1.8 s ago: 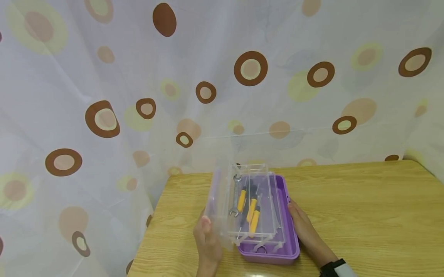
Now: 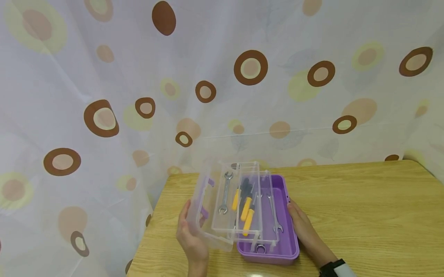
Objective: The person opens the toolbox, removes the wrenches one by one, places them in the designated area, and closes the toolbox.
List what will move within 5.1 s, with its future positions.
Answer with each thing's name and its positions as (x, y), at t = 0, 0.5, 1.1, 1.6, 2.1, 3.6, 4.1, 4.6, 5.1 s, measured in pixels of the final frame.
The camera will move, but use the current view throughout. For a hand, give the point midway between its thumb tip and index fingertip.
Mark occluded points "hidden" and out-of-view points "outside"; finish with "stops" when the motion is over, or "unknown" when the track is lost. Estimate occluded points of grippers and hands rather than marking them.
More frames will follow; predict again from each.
left hand: (193, 206) (201, 204) (195, 207) (192, 214) (188, 214) (190, 218) (192, 225) (197, 225) (196, 226)

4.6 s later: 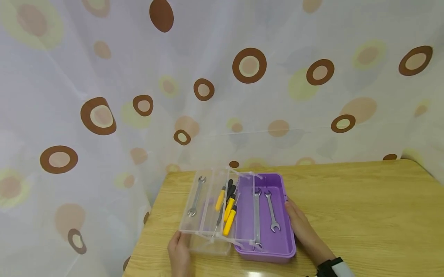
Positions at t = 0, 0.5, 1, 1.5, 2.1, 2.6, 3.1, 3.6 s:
left hand: (195, 223) (194, 224) (192, 223) (177, 214) (184, 187) (198, 182) (205, 186) (204, 190)
right hand: (289, 195) (288, 195) (288, 195) (288, 194) (275, 178) (242, 170) (223, 173) (220, 179)

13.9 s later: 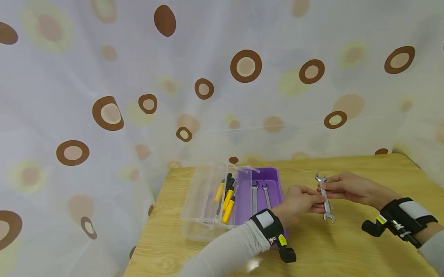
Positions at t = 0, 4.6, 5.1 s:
silver open-ended wrench: (325, 198) (370, 229) (370, 229)
left hand: (324, 194) (368, 234) (368, 234)

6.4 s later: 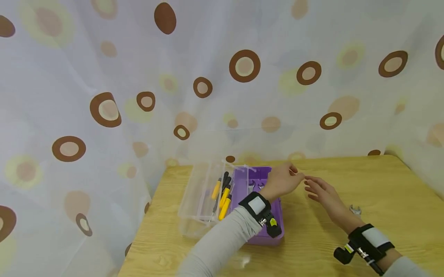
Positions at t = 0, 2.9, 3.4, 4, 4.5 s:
right hand: (309, 177) (279, 185) unknown

